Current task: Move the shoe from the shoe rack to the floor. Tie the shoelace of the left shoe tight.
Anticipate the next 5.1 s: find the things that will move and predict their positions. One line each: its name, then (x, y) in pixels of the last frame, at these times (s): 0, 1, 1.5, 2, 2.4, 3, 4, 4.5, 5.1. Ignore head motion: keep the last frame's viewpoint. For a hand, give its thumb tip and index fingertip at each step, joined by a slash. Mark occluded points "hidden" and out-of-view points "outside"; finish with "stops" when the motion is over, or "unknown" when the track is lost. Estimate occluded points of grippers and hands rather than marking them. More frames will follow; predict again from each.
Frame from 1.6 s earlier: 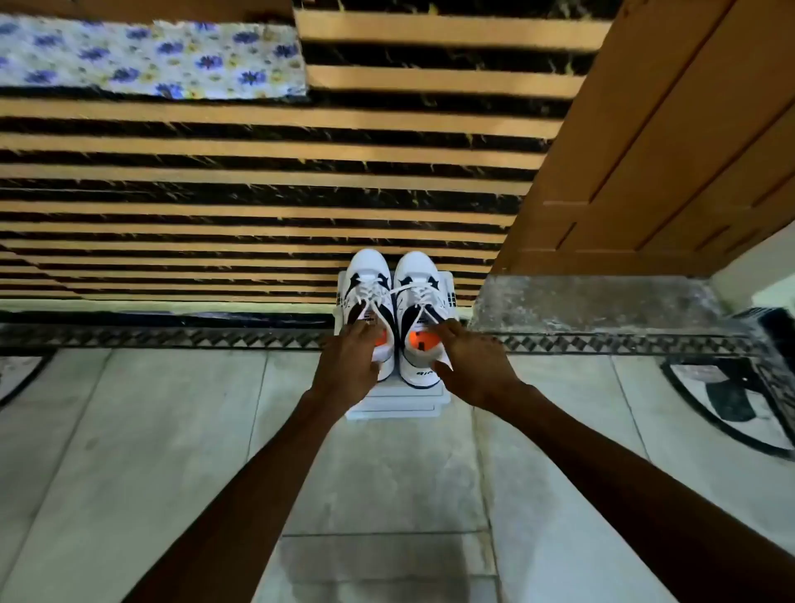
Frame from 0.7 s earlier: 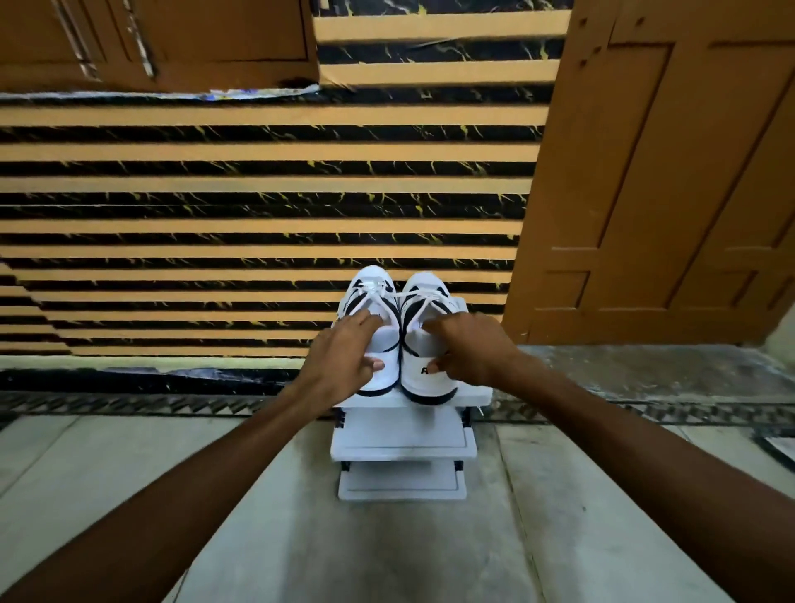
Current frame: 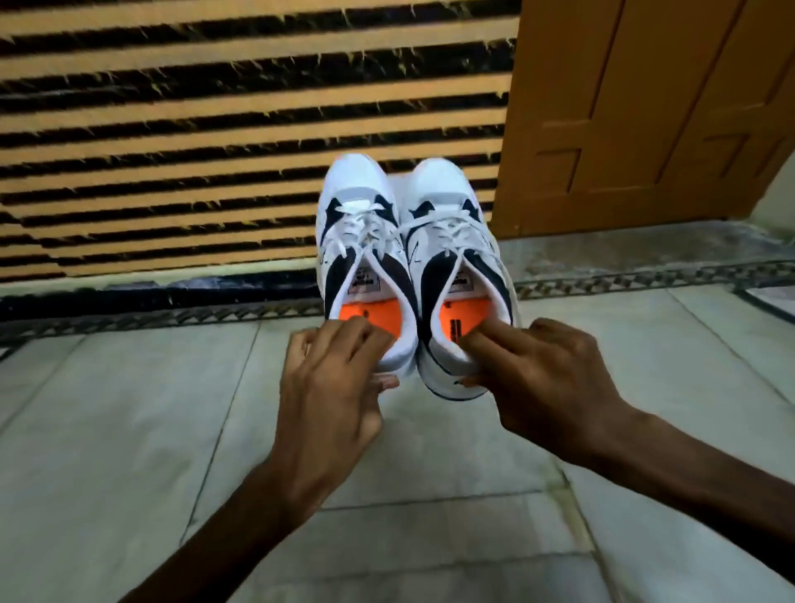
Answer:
white and black sneaker: (363, 264) (394, 424) (395, 428) (389, 438) (385, 432) (372, 444) (357, 452) stops
white and black sneaker: (455, 274) (450, 430) stops
left hand: (378, 376)/(386, 355) (402, 507)/(407, 473) (389, 424)/(385, 423) (385, 442)/(374, 427) (384, 421)/(372, 421) (368, 437)/(364, 424) (357, 406)/(349, 368) (357, 441)/(351, 436) (350, 378)/(354, 383)
right hand: (493, 360)/(483, 356) (488, 515)/(462, 482) (440, 446)/(441, 433) (405, 436)/(405, 423) (391, 426)/(403, 421) (382, 438)/(387, 422) (379, 434)/(378, 437) (365, 429)/(375, 434) (366, 418)/(364, 423)

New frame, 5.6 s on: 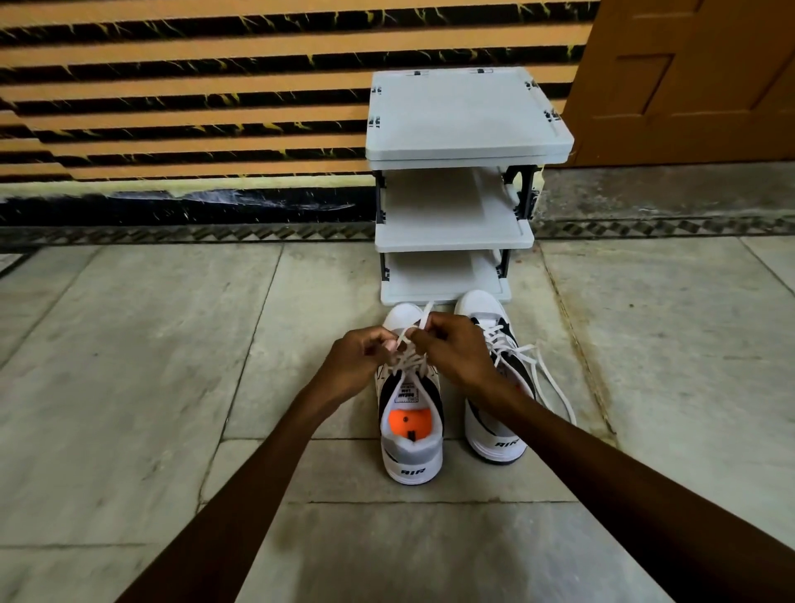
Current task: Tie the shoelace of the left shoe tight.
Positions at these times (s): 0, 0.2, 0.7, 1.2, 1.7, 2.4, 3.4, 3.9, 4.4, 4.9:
left hand: (394, 344)/(404, 352) (390, 339)/(400, 344) (414, 343)/(409, 345) (406, 335)/(396, 346) (340, 344)/(318, 341) (394, 360)/(383, 385) (386, 346)/(394, 342) (398, 337)/(393, 332) (406, 354)/(411, 336) (410, 361)/(422, 335)
right hand: (409, 329)/(417, 347) (419, 321)/(416, 338) (418, 327)/(421, 342) (425, 322)/(430, 339) (451, 338)/(459, 348) (418, 372)/(416, 362) (434, 332)/(426, 337) (421, 336)/(410, 333) (422, 354)/(411, 343) (423, 350)/(419, 338)

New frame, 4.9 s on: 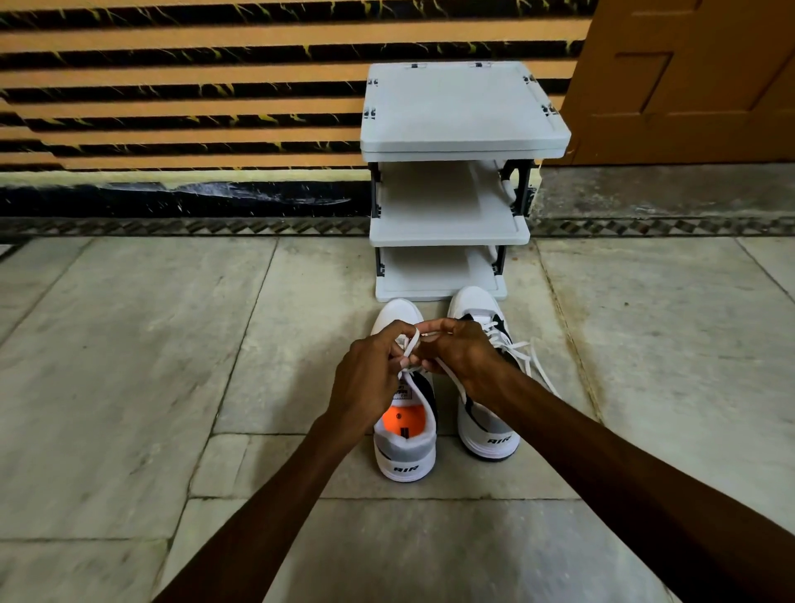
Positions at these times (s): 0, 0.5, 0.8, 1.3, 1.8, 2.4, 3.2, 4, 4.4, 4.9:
left hand: (402, 356)/(415, 329) (404, 356)/(413, 330) (400, 363)/(410, 332) (396, 357)/(402, 309) (392, 330)/(409, 334) (376, 349)/(372, 354) (376, 342)/(375, 350) (371, 342)/(358, 345) (368, 341)/(354, 345) (382, 367)/(367, 371)
right hand: (415, 344)/(412, 332) (399, 343)/(405, 335) (397, 352)/(416, 325) (405, 349)/(406, 316) (407, 364)/(402, 344) (430, 370)/(429, 365) (418, 328)/(411, 343) (416, 344)/(416, 370) (416, 349)/(420, 372) (407, 398)/(414, 377)

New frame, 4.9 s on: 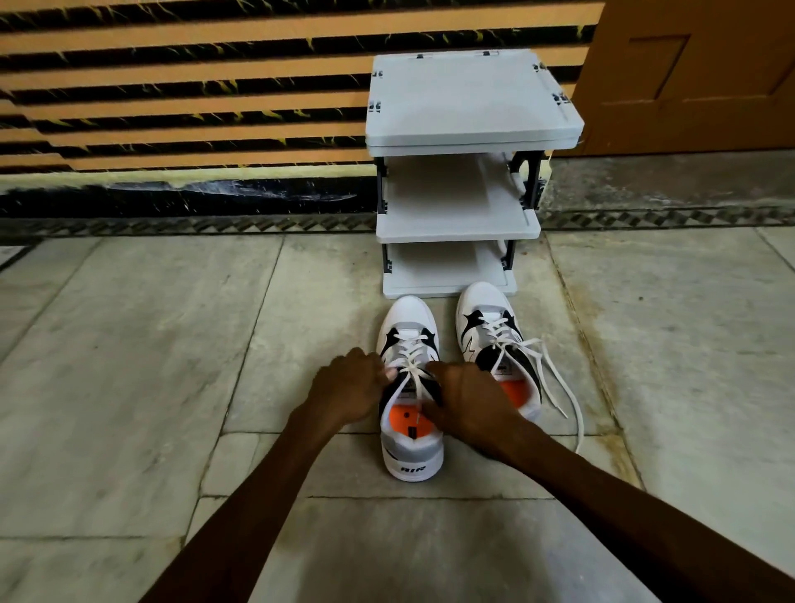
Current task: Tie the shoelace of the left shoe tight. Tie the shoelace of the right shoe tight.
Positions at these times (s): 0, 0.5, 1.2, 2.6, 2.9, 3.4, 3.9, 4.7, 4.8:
white and black sneaker: (410, 387) (407, 363) stops
white and black sneaker: (494, 368) (494, 368) (503, 369) (513, 377) stops
left hand: (392, 366)/(376, 370) (391, 369)/(380, 361) (508, 362)/(495, 333) (497, 285)/(512, 291) (502, 332)/(507, 338) (521, 331)/(513, 342) (505, 337)/(500, 341) (517, 311)/(504, 333) (517, 313)/(507, 330)
right hand: (417, 397)/(424, 376) (416, 363)/(422, 353) (518, 360)/(536, 376) (495, 309)/(497, 335) (524, 303)/(523, 321) (523, 307)/(523, 319) (523, 306)/(525, 318) (525, 316)/(526, 326) (523, 318)/(524, 329)

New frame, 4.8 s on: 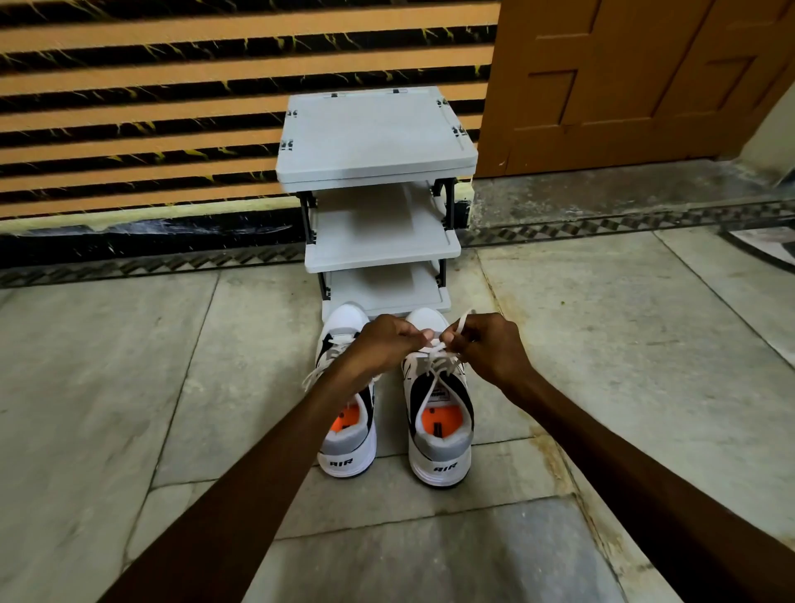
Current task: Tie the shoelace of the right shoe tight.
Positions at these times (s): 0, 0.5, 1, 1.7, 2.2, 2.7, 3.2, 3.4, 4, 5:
left hand: (436, 330)/(430, 347) (360, 384)/(352, 374) (411, 359)/(413, 356) (412, 367)/(410, 366) (418, 331)/(425, 339) (429, 336)/(426, 318) (436, 350)/(448, 310) (436, 357)/(451, 313) (427, 352)/(435, 313) (420, 339)/(438, 340)
right hand: (444, 333)/(447, 345) (481, 347)/(486, 359) (444, 373)/(452, 357) (449, 376)/(459, 362) (451, 322)/(441, 340) (452, 328)/(446, 328) (451, 339)/(439, 337) (452, 348)/(438, 341) (435, 339)/(441, 325) (437, 356)/(432, 338)

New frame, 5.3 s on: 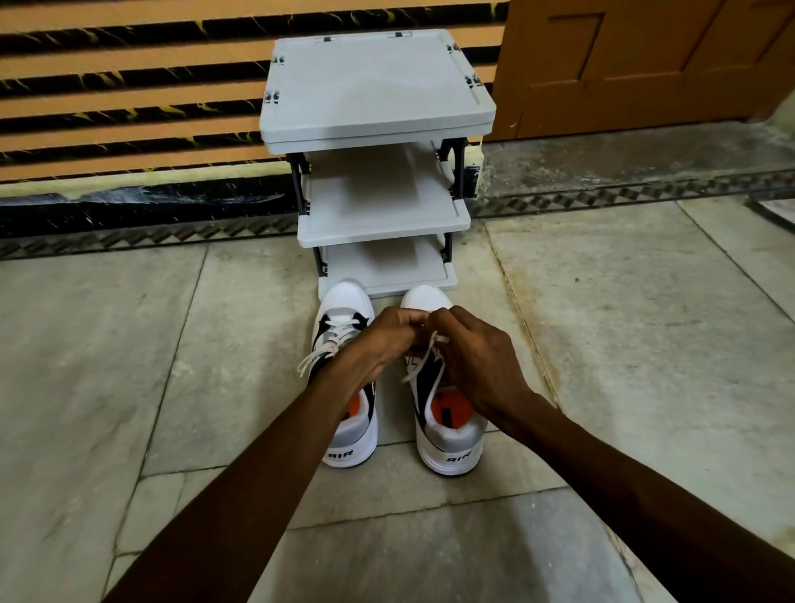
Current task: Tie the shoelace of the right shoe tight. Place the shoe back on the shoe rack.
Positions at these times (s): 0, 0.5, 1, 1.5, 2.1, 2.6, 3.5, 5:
white and black sneaker: (342, 370) (342, 370) (342, 370) (342, 370) (342, 370) (342, 370) (342, 370) (301, 270)
white and black sneaker: (442, 378) (442, 378) (443, 378) (445, 378) (446, 379) (446, 378) (443, 379) (446, 273)
left hand: (429, 334)/(447, 331) (407, 337)/(405, 335) (402, 330)/(390, 332) (423, 313)/(413, 314) (416, 311)/(410, 298) (419, 317)/(422, 302) (424, 318)/(413, 295) (325, 246)/(338, 165)
right hand: (445, 350)/(431, 325) (464, 359)/(462, 357) (475, 363)/(471, 365) (450, 317)/(444, 336) (441, 323)/(443, 348) (456, 347)/(456, 374) (434, 374)/(446, 365) (376, 235)/(455, 227)

